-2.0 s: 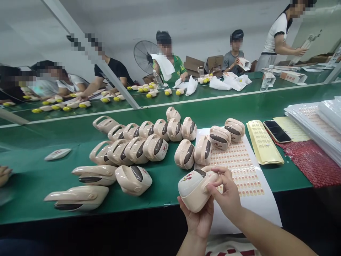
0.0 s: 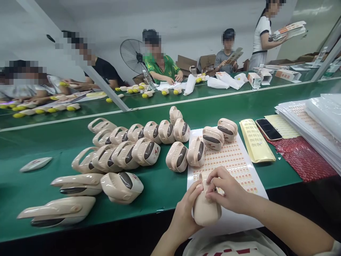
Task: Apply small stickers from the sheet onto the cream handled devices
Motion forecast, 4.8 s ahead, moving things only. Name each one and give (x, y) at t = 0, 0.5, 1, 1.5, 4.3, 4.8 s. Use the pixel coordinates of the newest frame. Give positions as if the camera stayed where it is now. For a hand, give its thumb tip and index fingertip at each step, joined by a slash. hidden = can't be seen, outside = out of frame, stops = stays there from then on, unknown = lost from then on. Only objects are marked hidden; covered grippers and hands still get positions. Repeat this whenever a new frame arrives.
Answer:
cream handled device: (206, 202) (206, 202) (202, 220) (150, 206) hidden (160, 150)
cream handled device: (176, 114) (176, 114) (176, 114) (176, 114) (234, 157) (226, 163)
left hand: (208, 215)/(202, 188) (210, 215)/(200, 187) (195, 235)/(195, 201) (129, 214)/(140, 200) unknown
right hand: (207, 192)/(210, 196) (205, 200)/(201, 175) (206, 182)/(204, 189) (189, 197)/(180, 189) (245, 169)/(237, 158) (249, 147)/(247, 145)

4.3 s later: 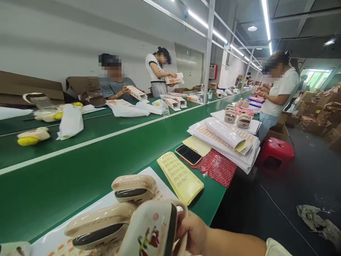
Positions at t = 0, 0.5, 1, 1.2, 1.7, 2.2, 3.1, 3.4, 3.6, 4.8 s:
cream handled device: (155, 231) (148, 249) outside outside outside outside outside outside hidden outside
right hand: (174, 237)/(160, 229) (174, 194)/(172, 189) (186, 176)/(188, 178) (184, 178)/(188, 179) outside outside (183, 175)/(184, 177) (171, 219)/(165, 216) outside unknown

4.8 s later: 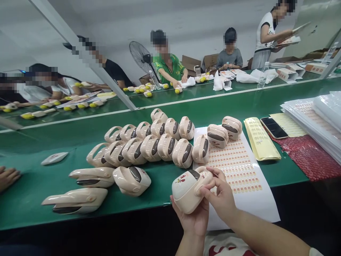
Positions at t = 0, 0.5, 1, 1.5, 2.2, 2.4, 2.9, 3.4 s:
cream handled device: (192, 189) (195, 188) (179, 193) (169, 195) (211, 195) (211, 195) (211, 195) (209, 216)
left hand: (172, 194)/(187, 177) (177, 191)/(191, 180) (161, 200)/(172, 183) (154, 209)/(158, 186) (212, 212)/(205, 180) (211, 213)/(205, 180) (213, 214)/(205, 181) outside/(200, 192)
right hand: (200, 189)/(204, 194) (202, 186)/(206, 179) (204, 191)/(202, 182) (203, 197)/(205, 201) (213, 186)/(216, 189) (213, 186)/(216, 189) (211, 196)/(210, 167) (215, 183)/(220, 190)

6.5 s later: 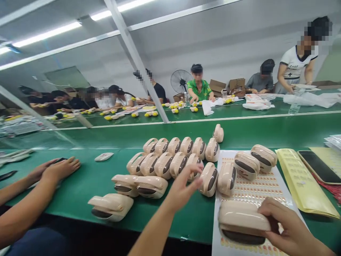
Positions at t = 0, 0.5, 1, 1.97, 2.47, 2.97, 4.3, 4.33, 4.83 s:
cream handled device: (244, 221) (282, 193) (286, 195) stops
cream handled device: (218, 133) (225, 133) (228, 136) (312, 178) hidden hidden (277, 212) (277, 212) (260, 210)
left hand: (204, 178)/(203, 176) (224, 134)/(222, 135) (228, 133)/(225, 133) (302, 216)/(323, 221) unknown
right hand: (259, 228)/(255, 226) (289, 203)/(282, 197) (307, 222)/(302, 207) (318, 174)/(298, 166) (293, 176)/(290, 171) (303, 181)/(305, 184) (267, 200)/(265, 202) (267, 200)/(265, 202) (313, 191)/(311, 193)

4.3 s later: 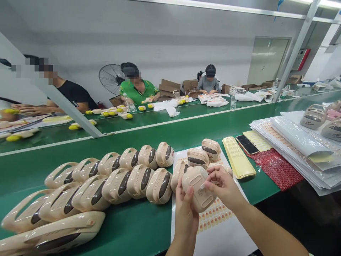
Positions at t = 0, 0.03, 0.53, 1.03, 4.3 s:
cream handled device: (199, 188) (199, 188) (191, 194) (150, 214) (169, 235)
left hand: (189, 183)/(183, 173) (189, 183)/(183, 173) (174, 188)/(179, 180) (138, 216)/(140, 194) outside/(159, 216)
right hand: (203, 182)/(204, 185) (203, 182)/(204, 184) (233, 163)/(233, 164) (242, 152)/(242, 153) (245, 205)/(247, 210)

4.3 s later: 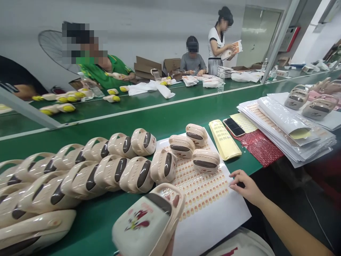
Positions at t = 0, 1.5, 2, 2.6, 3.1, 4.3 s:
cream handled device: (149, 222) (183, 200) (168, 207) (191, 206) (193, 208) (169, 227)
left hand: (115, 253)/(137, 206) (165, 206)/(181, 188) (144, 221)/(157, 195) (197, 220)/(176, 186) (194, 225)/(182, 190) outside/(149, 203)
right hand: (229, 183)/(231, 187) (195, 188)/(196, 174) (226, 190)/(221, 185) (197, 199)/(202, 200) (192, 201)/(197, 201) (181, 193)/(189, 201)

